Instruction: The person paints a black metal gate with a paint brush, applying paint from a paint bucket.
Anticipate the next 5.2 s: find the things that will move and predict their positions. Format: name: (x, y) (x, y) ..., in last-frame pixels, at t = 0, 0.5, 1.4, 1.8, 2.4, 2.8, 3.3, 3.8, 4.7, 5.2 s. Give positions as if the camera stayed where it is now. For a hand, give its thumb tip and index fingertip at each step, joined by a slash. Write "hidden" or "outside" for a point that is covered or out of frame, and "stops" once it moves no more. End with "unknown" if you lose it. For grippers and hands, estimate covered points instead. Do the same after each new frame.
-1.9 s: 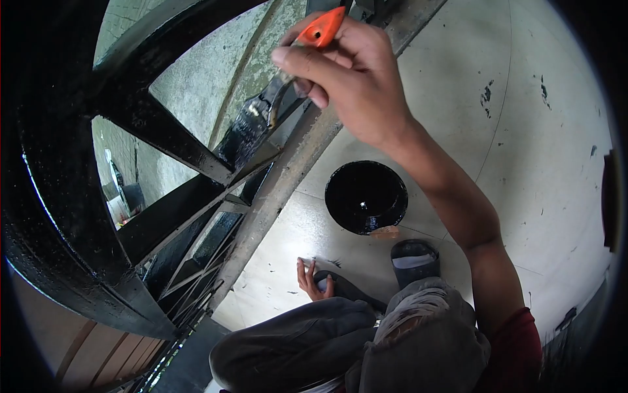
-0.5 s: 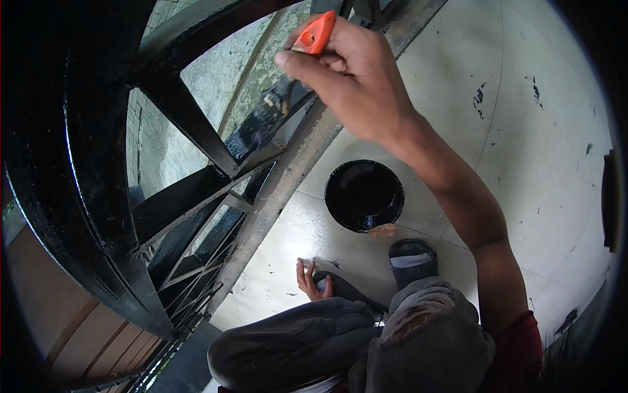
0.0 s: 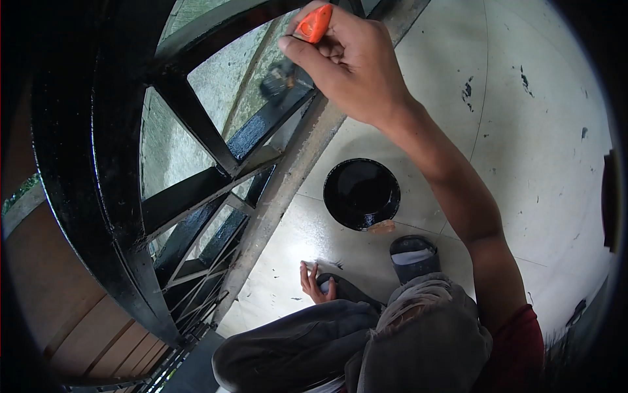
paint brush with orange-tipped handle: (289, 67) (283, 86) (290, 94) (297, 67) (276, 95) (271, 84) (283, 88) (295, 96) (261, 109) (314, 73)
right hand: (282, 47)/(305, 51) (270, 80)/(292, 77) (270, 81)/(290, 71) (289, 58)/(307, 52) (259, 87)/(269, 74) (258, 81)/(267, 61) (270, 90)/(281, 75) (285, 87)/(293, 74) (257, 89)/(272, 87) (311, 51)/(320, 49)

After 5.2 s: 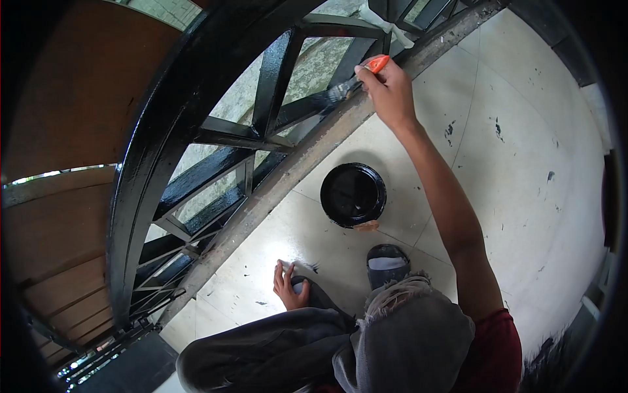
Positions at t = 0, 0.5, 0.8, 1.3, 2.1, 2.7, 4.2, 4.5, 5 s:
paint brush with orange-tipped handle: (352, 83) (351, 80) (333, 82) (331, 90) (376, 153) (358, 208) (354, 183) (363, 199) (379, 201)
right hand: (356, 67)/(361, 69) (353, 63)/(362, 65) (332, 74)/(344, 72) (342, 69)/(345, 77) (391, 145)/(399, 142) (358, 217)/(363, 201) (352, 199)/(354, 181) (359, 211)/(362, 194) (379, 207)/(384, 191)

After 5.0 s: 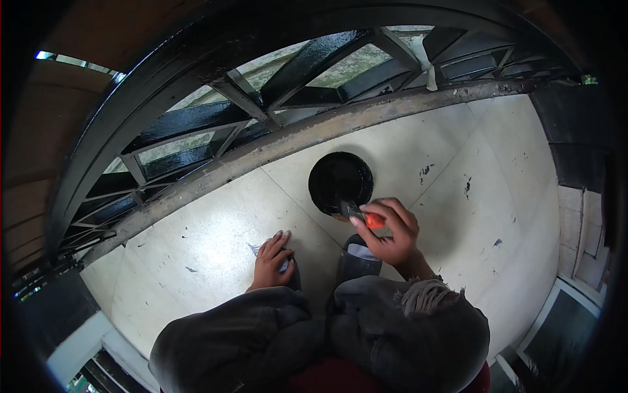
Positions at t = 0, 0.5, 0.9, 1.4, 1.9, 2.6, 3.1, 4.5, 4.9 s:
paint brush with orange-tipped handle: (355, 212) (372, 210) (369, 212) (367, 203) (370, 193) (366, 204) (370, 193) (322, 134) (317, 130)
right hand: (353, 217)/(364, 206) (365, 221)/(382, 204) (363, 222)/(378, 207) (365, 214)/(376, 199) (397, 194)/(395, 180) (385, 210)/(381, 208) (383, 205)/(385, 198) (331, 144)/(335, 138) (327, 138)/(336, 139)

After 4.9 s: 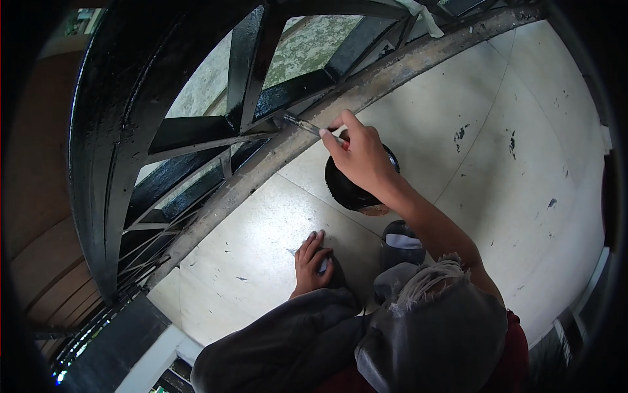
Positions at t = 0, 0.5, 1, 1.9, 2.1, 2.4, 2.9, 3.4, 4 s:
paint brush with orange-tipped handle: (310, 129) (300, 131) (307, 132) (298, 123) (303, 127) (301, 126) (307, 143) (304, 138) (306, 145)
right hand: (324, 134)/(336, 131) (312, 136)/(327, 131) (321, 139)/(334, 138) (305, 126)/(320, 125) (312, 129)/(327, 128) (313, 134)/(330, 136) (323, 144)/(342, 147) (319, 144)/(336, 146) (321, 152)/(342, 158)

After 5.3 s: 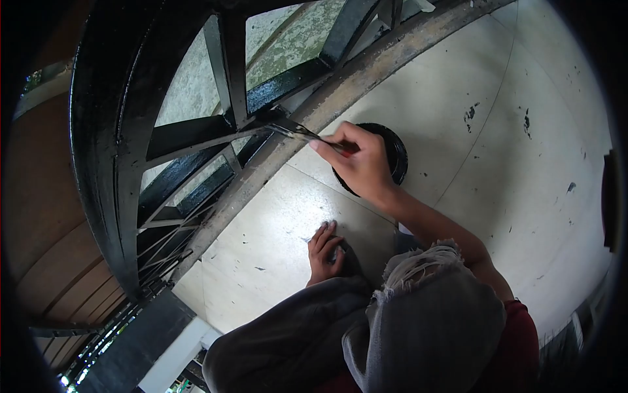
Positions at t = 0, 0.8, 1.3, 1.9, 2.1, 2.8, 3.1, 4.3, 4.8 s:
paint brush with orange-tipped handle: (306, 136) (299, 133) (291, 144) (285, 136) (299, 139) (296, 155) (298, 167) (301, 143) (301, 125)
right hand: (315, 148)/(331, 152) (307, 139)/(327, 145) (298, 152)/(319, 159) (292, 148)/(310, 150) (305, 147)/(322, 153) (309, 167)/(324, 174) (311, 181)/(325, 184) (318, 149)/(335, 151) (302, 131)/(316, 122)

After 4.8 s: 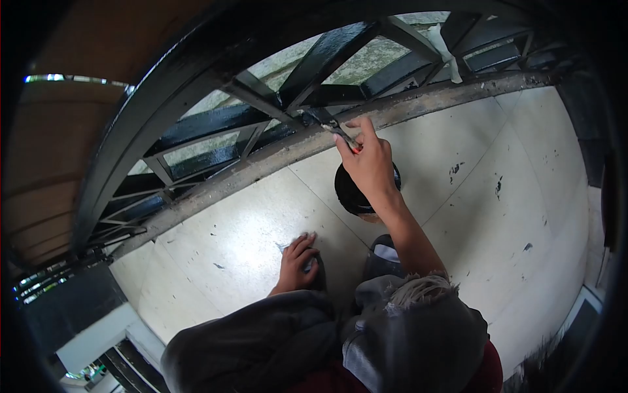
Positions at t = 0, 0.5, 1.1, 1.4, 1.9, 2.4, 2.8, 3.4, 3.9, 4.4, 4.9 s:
paint brush with orange-tipped handle: (338, 131) (325, 139) (335, 134) (326, 130) (326, 134) (319, 141) (323, 140) (327, 136) (342, 142) (332, 135) (342, 125)
right hand: (336, 135)/(351, 132) (328, 145)/(337, 143) (340, 146)/(346, 143) (331, 145)/(337, 141) (335, 144)/(342, 143) (325, 152)/(332, 150) (328, 153)/(336, 149) (334, 145)/(341, 143) (345, 152)/(355, 152) (338, 145)/(344, 144) (346, 138)/(356, 140)

